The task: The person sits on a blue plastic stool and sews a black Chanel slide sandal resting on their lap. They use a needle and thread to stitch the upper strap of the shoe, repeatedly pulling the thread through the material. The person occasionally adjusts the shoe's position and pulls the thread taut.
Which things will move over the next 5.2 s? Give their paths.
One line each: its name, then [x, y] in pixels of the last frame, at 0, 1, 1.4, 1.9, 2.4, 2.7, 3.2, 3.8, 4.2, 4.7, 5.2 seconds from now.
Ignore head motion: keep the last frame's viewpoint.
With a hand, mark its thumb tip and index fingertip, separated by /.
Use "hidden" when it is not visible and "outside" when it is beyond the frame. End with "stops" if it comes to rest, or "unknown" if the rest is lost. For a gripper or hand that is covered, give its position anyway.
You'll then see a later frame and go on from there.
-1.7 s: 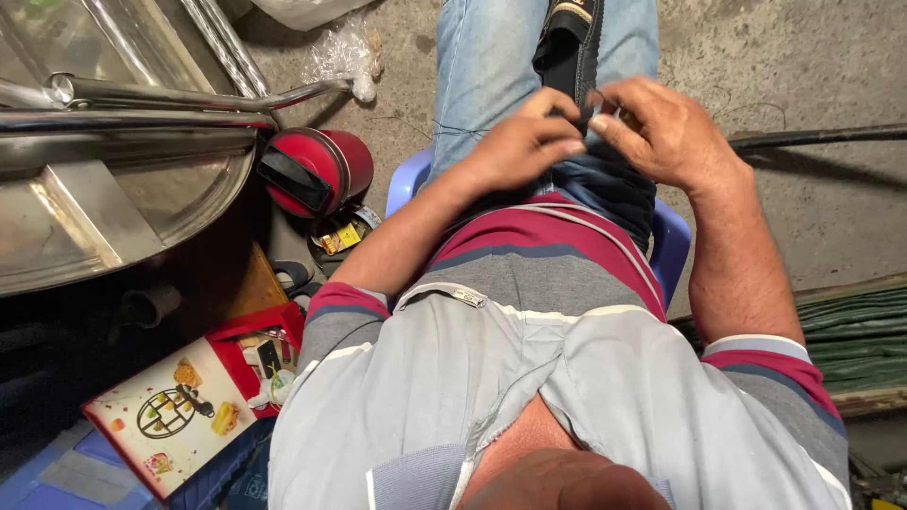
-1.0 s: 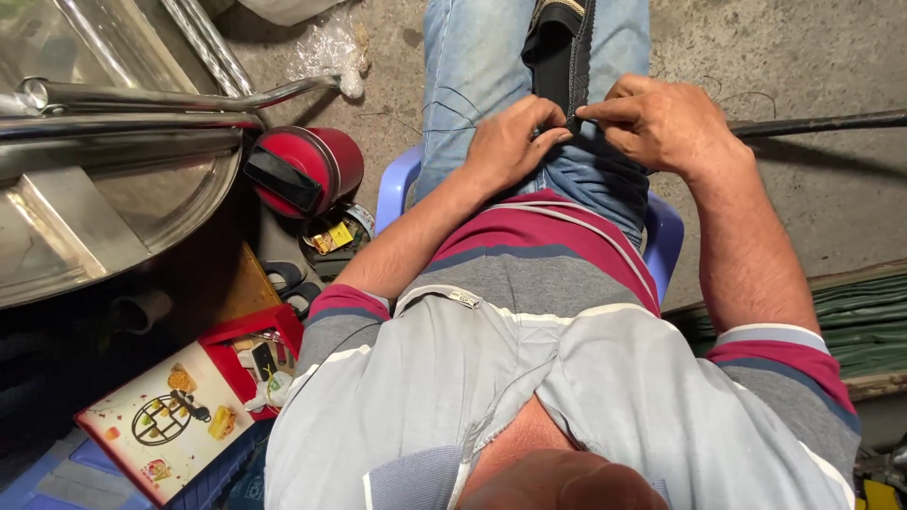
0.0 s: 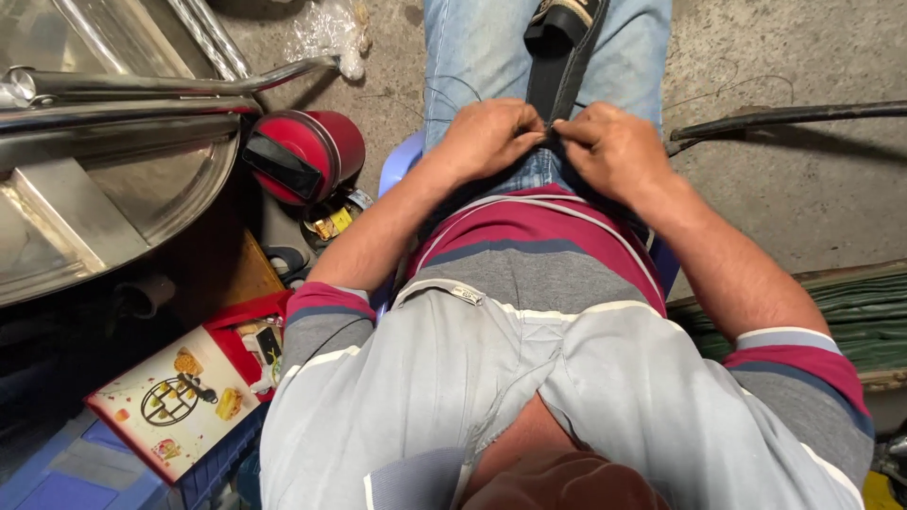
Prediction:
brass-handled stitching awl: [554, 132] [601, 120] [601, 132] [606, 127] [594, 125] [559, 135] [852, 51] [607, 126] [610, 130] [573, 125] [569, 124]
black sewing thread: [456, 88] [590, 116] [578, 113] [569, 126] [572, 113] [538, 128] [612, 124] [580, 112] [580, 113] [473, 104] [463, 100]
left hand: [542, 137]/[536, 133] [540, 123]/[577, 99] [545, 134]/[570, 100] [557, 131]/[556, 129] [529, 149]/[538, 123] [536, 135]/[535, 107] [529, 137]/[533, 132] [547, 128]/[549, 101] [555, 144]/[563, 95] [404, 68]/[412, 58] [555, 135]/[550, 129]
right hand: [566, 140]/[555, 125] [638, 149]/[616, 123] [578, 135]/[580, 131] [569, 137]/[577, 129] [566, 127]/[575, 145] [542, 136]/[541, 128] [842, 49]/[823, 32] [581, 127]/[579, 125] [582, 136]/[586, 137] [594, 136]/[572, 117] [593, 133]/[571, 115]

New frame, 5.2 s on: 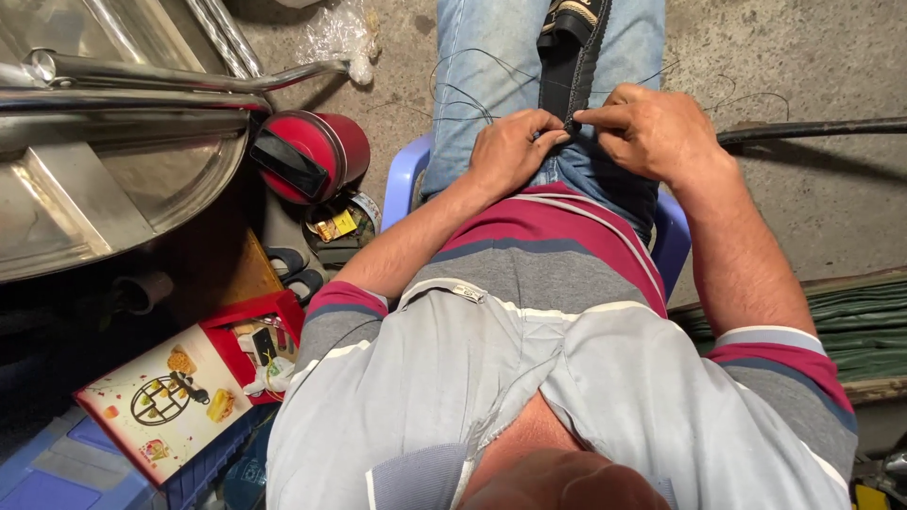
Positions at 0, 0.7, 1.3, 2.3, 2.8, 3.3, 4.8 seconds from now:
brass-handled stitching awl: [578, 122] [576, 121] [577, 120] [620, 121] [584, 119] hidden [604, 107]
black sewing thread: [475, 96] [466, 94] [473, 70] [605, 74] [593, 75] [607, 74] [502, 71]
left hand: [564, 132]/[559, 127] [563, 134]/[563, 129] [552, 118]/[563, 99] [552, 129]/[585, 102] [552, 104]/[558, 89] [540, 126]/[549, 132] [455, 27]/[461, 39]
right hand: [601, 130]/[580, 113] [589, 130]/[579, 113] [582, 132]/[577, 115] [593, 116]/[605, 136] [567, 114]/[563, 108] [690, 78]/[684, 54] [615, 109]/[599, 91]

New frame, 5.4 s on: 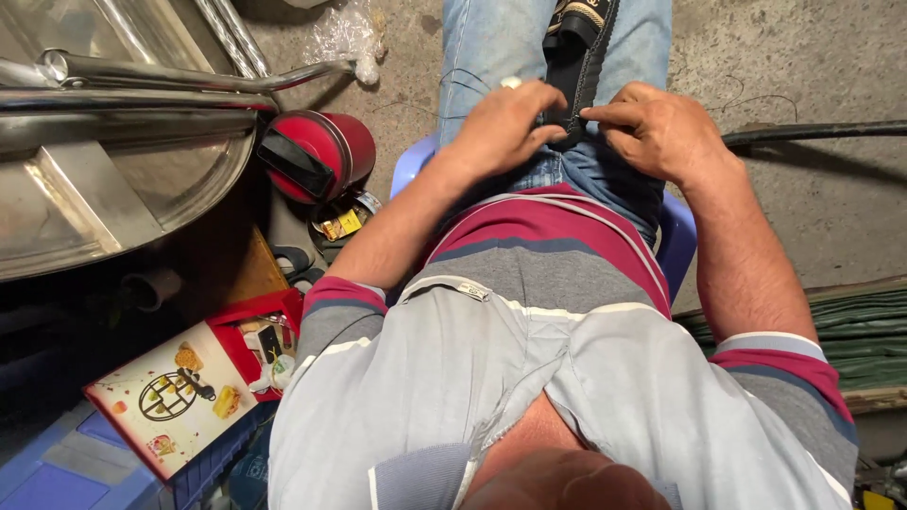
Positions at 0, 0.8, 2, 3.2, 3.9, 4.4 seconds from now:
black Chanel slide sandal: [578, 60] [576, 58] [586, 57] [591, 66] [588, 89] [586, 85]
brass-handled stitching awl: [585, 119] [585, 118] [644, 128] [836, 111] [622, 145] [613, 116]
black sewing thread: [465, 82] [465, 96] [604, 114] [644, 113] [594, 138] [519, 101]
left hand: [564, 130]/[560, 107] [576, 130]/[569, 129] [565, 123]/[598, 102] [553, 131]/[559, 125] [566, 149]/[577, 119] [490, 72]/[496, 76]
right hand: [607, 129]/[586, 113] [599, 122]/[588, 111] [618, 138]/[624, 116] [835, 95]/[835, 81] [607, 142]/[598, 136] [626, 129]/[610, 110]

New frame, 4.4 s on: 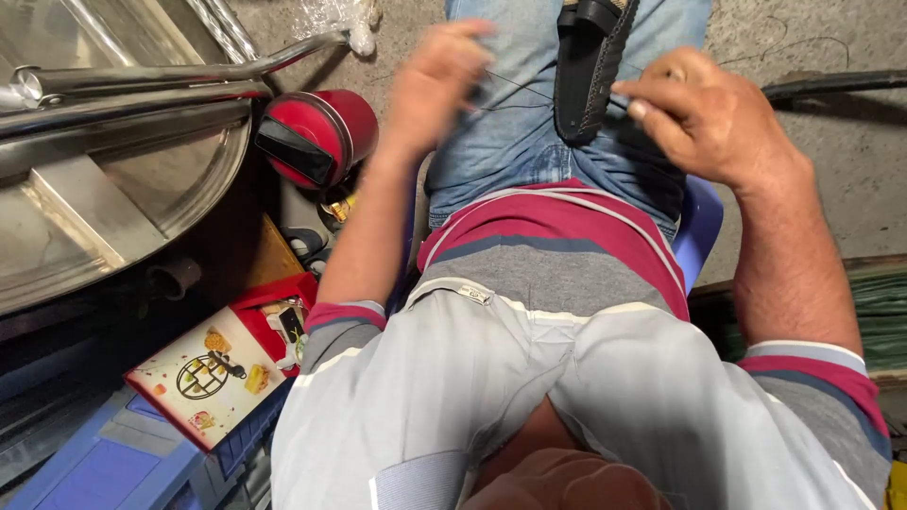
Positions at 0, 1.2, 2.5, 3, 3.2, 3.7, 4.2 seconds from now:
brass-handled stitching awl: [621, 99] [608, 111] [656, 93] [671, 107] [658, 109] [727, 98] [644, 106]
black sewing thread: [513, 88] [472, 91] [634, 99] [614, 104] [615, 107] [645, 111] [586, 112]
left hand: [477, 58]/[486, 59] [598, 122]/[593, 121] [573, 103]/[613, 68] [579, 126]/[604, 79] [566, 135]/[588, 81] [557, 109]/[563, 102] [557, 132]/[566, 127]
right hand: [635, 114]/[617, 91] [626, 120]/[608, 99] [683, 123]/[663, 88] [626, 111]/[626, 110] [626, 112]/[625, 127] [760, 29]/[753, 48] [621, 107]/[628, 91]

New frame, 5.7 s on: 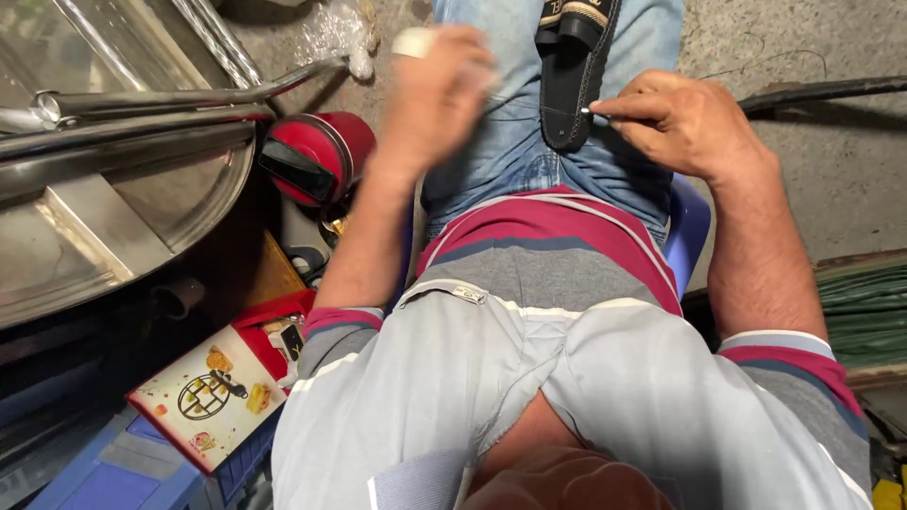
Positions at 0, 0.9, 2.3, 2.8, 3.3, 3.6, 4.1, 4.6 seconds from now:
black Chanel slide sandal: [572, 68] [575, 55] [570, 50] [577, 57] [577, 50] [577, 57] [571, 66] [571, 66]
brass-handled stitching awl: [595, 112] [588, 111] [646, 98] [650, 99] [647, 96] [619, 114] [615, 110] [611, 107]
black sewing thread: [522, 102] [477, 105] [623, 102] [601, 110] [600, 111] [574, 119] [600, 89] [566, 120]
left hand: [485, 79]/[485, 61] [579, 125]/[578, 122] [577, 96]/[602, 77] [568, 127]/[568, 102] [577, 129]/[561, 106] [555, 134]/[556, 91] [524, 105]/[537, 80] [534, 134]/[541, 142]
right hand: [622, 122]/[598, 109] [603, 115]/[591, 101] [679, 127]/[650, 92] [616, 101]/[622, 111] [611, 103]/[615, 118] [595, 118]/[588, 128] [656, 54]/[661, 74] [603, 104]/[605, 96]

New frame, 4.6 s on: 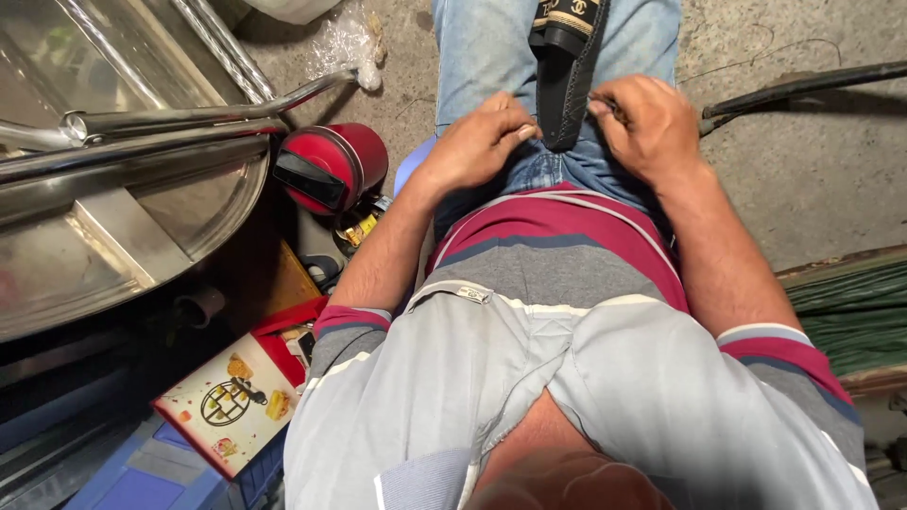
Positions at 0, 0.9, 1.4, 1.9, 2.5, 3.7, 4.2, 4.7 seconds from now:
black Chanel slide sandal: [567, 68] [570, 53] [570, 70] [570, 62] [570, 64] [569, 55] [572, 38] [571, 60]
brass-handled stitching awl: [609, 106] [631, 121] [586, 109] [584, 110] [579, 110] [635, 99] [576, 123] outside
black sewing thread: [564, 120] [593, 111] [484, 99] [460, 100] [444, 102] [590, 105] [549, 120] [640, 107]
left hand: [533, 136]/[540, 143] [570, 143]/[583, 85] [408, 78]/[415, 55] [572, 125]/[571, 116] [550, 129]/[547, 128] [559, 125]/[582, 87] [554, 133]/[549, 93] [538, 129]/[546, 118]
right hand: [601, 104]/[602, 96] [599, 124]/[609, 123] [612, 119]/[586, 103] [606, 129]/[587, 103] [596, 120]/[580, 103] [602, 107]/[607, 107] [569, 128]/[554, 111] outside

